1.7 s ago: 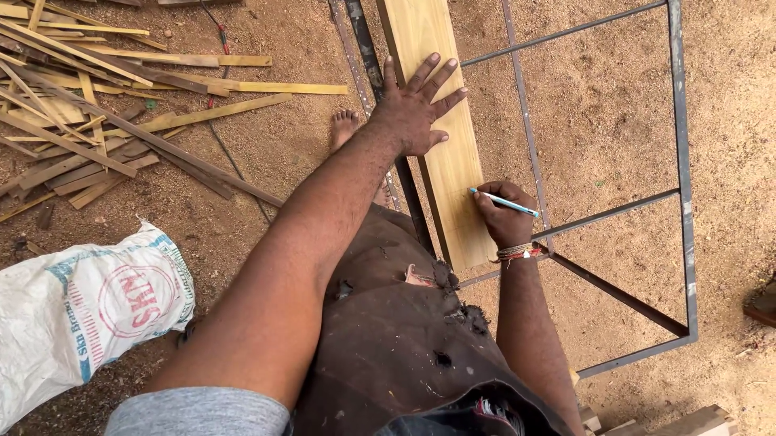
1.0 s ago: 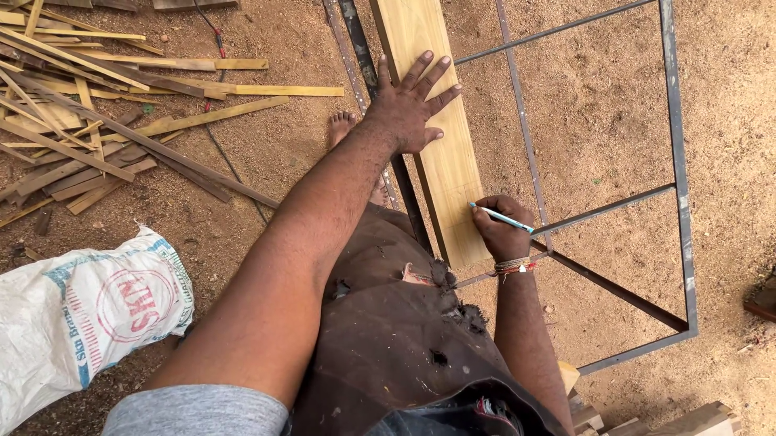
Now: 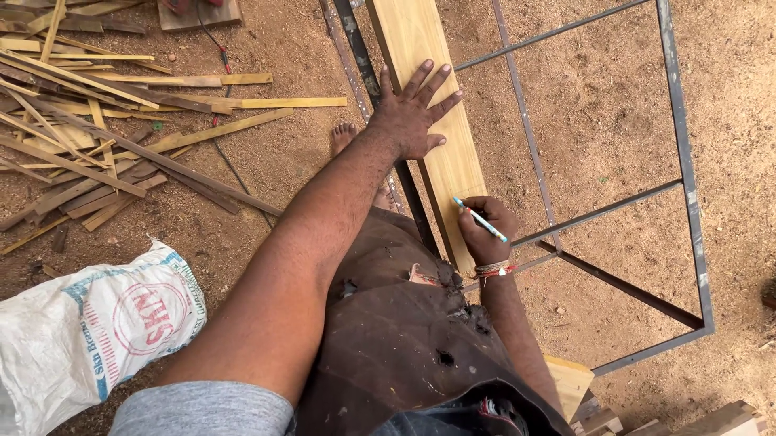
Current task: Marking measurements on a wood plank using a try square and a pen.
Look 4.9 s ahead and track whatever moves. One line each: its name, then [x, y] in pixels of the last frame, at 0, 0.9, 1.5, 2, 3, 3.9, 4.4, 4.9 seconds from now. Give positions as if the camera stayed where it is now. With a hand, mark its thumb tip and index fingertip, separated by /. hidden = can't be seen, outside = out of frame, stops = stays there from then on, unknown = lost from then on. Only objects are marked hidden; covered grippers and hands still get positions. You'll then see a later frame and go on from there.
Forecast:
light blue and white pen: [481, 220] [481, 222] [491, 247] [532, 253] [473, 86] [463, 88] [470, 113] [481, 123]
left hand: [444, 141]/[459, 94] [447, 142]/[462, 96] [444, 142]/[458, 96] [447, 149]/[460, 102] outside outside stops
right hand: [466, 209]/[467, 203] [467, 208]/[469, 206] [475, 236]/[478, 233] [529, 231]/[517, 223] [450, 75]/[452, 73] [441, 79]/[442, 76] [449, 104]/[451, 100] [457, 107]/[460, 107]

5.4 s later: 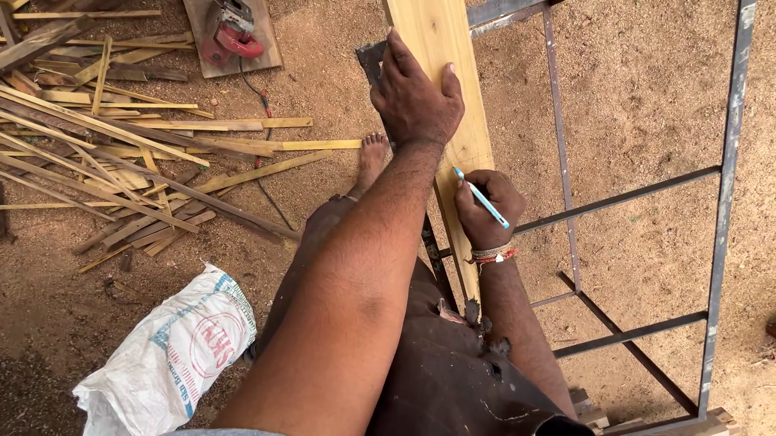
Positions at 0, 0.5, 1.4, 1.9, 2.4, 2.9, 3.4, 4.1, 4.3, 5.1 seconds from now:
light blue and white pen: [481, 199] [476, 198] [482, 231] [497, 206] [505, 220] [529, 236] [528, 202] [470, 26] [464, 33] [461, 50]
left hand: [445, 66]/[387, 30] [442, 65]/[385, 30] [440, 61]/[383, 27] [444, 70]/[388, 33] [446, 67]/[390, 30] [448, 74]/[390, 39] [469, 155]/[421, 105] outside outside outside
right hand: [464, 181]/[469, 178] [462, 182]/[465, 178] [469, 213]/[472, 210] [479, 186]/[483, 186] [488, 199]/[490, 199] [510, 214]/[509, 210] [531, 176]/[516, 163] [436, 24]/[439, 25] [433, 28]/[435, 29] [429, 42]/[435, 43]

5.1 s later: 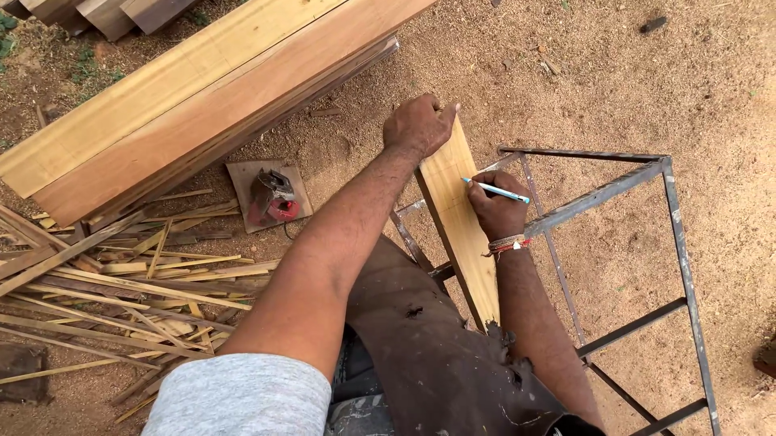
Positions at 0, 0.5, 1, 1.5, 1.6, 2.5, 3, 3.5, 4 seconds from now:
light blue and white pen: [497, 190] [507, 214] [479, 191] [477, 189] [476, 190] [491, 220] [491, 191] [497, 204] [494, 257]
right hand: [471, 183]/[475, 183] [481, 206]/[485, 206] [458, 181]/[461, 178] [455, 179]/[458, 178] [455, 178]/[457, 177] [471, 211]/[473, 208] [468, 180]/[471, 179] [474, 195]/[476, 193] [471, 248]/[471, 248]

